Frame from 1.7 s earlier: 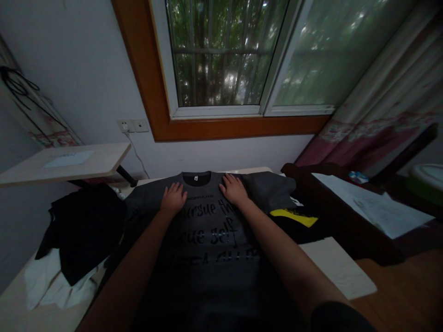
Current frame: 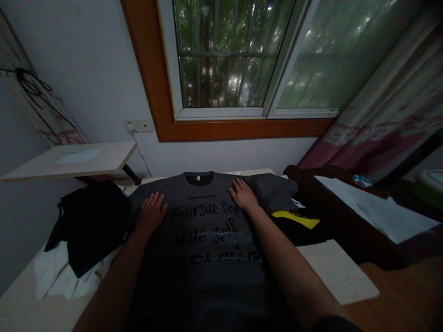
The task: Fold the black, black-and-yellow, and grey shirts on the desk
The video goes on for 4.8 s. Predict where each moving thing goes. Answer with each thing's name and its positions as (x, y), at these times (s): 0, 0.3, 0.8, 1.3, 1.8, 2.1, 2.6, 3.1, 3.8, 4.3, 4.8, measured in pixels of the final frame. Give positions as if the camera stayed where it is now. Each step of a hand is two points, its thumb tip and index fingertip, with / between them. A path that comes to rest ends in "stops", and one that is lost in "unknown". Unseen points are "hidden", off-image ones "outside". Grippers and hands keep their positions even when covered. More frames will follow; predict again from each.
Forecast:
left hand: (166, 205)/(163, 195) (166, 205)/(163, 195) (165, 205)/(163, 196) (165, 205)/(163, 196) (165, 205)/(163, 196) (165, 205)/(163, 196) (164, 205)/(164, 196) (165, 204)/(166, 197) (221, 196)/(213, 187) (217, 195)/(216, 195) (212, 199)/(209, 195)
right hand: (230, 189)/(234, 181) (231, 192)/(233, 183) (284, 189)/(291, 179) (284, 189)/(297, 182) (285, 181)/(286, 176) (257, 178)/(254, 170) (236, 219)/(230, 203) (258, 227)/(244, 218) (255, 217)/(249, 216) (256, 220)/(250, 218) (249, 212)/(241, 210)

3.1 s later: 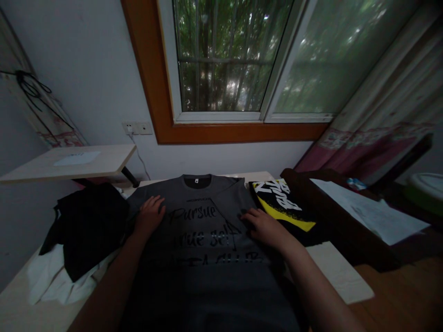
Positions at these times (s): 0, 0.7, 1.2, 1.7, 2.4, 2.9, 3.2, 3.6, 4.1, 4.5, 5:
left hand: (163, 206)/(164, 199) (219, 198)/(212, 189) (215, 197)/(215, 197) (211, 201)/(208, 197) (210, 206)/(210, 200) (208, 204)/(205, 191) (207, 203)/(204, 191) (205, 201)/(202, 190) (204, 202)/(209, 195) (218, 211)/(221, 200) (187, 200)/(185, 190)
right hand: (256, 229)/(242, 220) (253, 219)/(247, 218) (254, 222)/(248, 220) (247, 214)/(239, 212) (230, 185)/(230, 182) (238, 180)/(233, 177) (238, 180)/(233, 173) (227, 207)/(228, 197) (229, 211)/(232, 199) (223, 190)/(229, 182) (225, 191)/(229, 183)

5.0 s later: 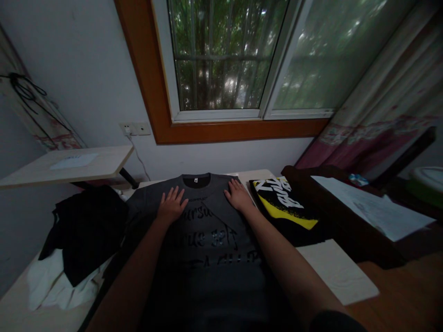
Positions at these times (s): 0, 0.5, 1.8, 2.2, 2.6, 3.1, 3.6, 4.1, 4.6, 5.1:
left hand: (187, 201)/(185, 190) (170, 198)/(166, 188) (178, 197)/(177, 190) (129, 222)/(137, 207) (126, 200)/(125, 198) (150, 193)/(150, 190) (152, 231)/(161, 220) (138, 236)/(144, 229) (125, 239)/(129, 233) (156, 193)/(153, 191)
right hand: (225, 191)/(229, 183) (229, 193)/(232, 185) (229, 198)/(229, 189) (230, 198)/(229, 189) (230, 198)/(229, 189) (230, 198)/(229, 189) (230, 197)/(229, 189) (203, 200)/(202, 193) (184, 213)/(182, 199) (187, 214)/(184, 202)

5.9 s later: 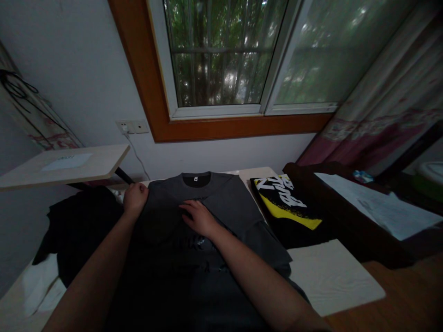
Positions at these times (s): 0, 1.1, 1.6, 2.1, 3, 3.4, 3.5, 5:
left hand: (145, 188)/(145, 190) (173, 208)/(175, 198) (163, 215)/(163, 202) (175, 214)/(178, 202) unknown
right hand: (184, 217)/(179, 206) (185, 217)/(179, 209) (186, 219)/(179, 210) (186, 219)/(179, 210) (207, 197)/(206, 186) (209, 203)/(213, 193) (210, 203)/(213, 193) (214, 202)/(216, 191)

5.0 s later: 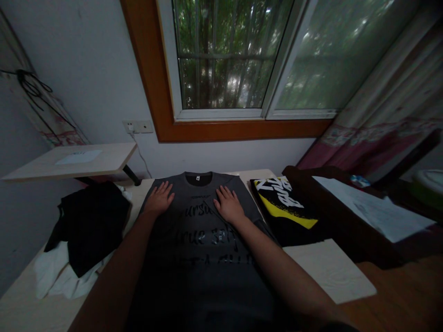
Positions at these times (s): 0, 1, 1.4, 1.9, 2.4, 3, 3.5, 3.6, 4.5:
left hand: (173, 194)/(172, 185) (168, 210)/(169, 199) stops

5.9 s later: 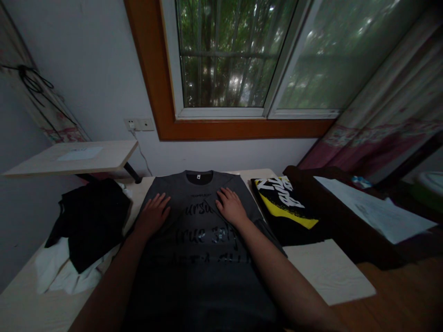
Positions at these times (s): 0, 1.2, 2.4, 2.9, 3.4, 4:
left hand: (169, 208)/(170, 198) (169, 216)/(172, 204) (147, 225)/(150, 216) (141, 222)/(143, 216) (140, 223)/(143, 218) (143, 241)/(144, 242)
right hand: (217, 201)/(217, 192) (219, 203)/(218, 195) (242, 214)/(242, 206) (250, 214)/(248, 207) (247, 209)/(242, 202) (235, 195)/(230, 190)

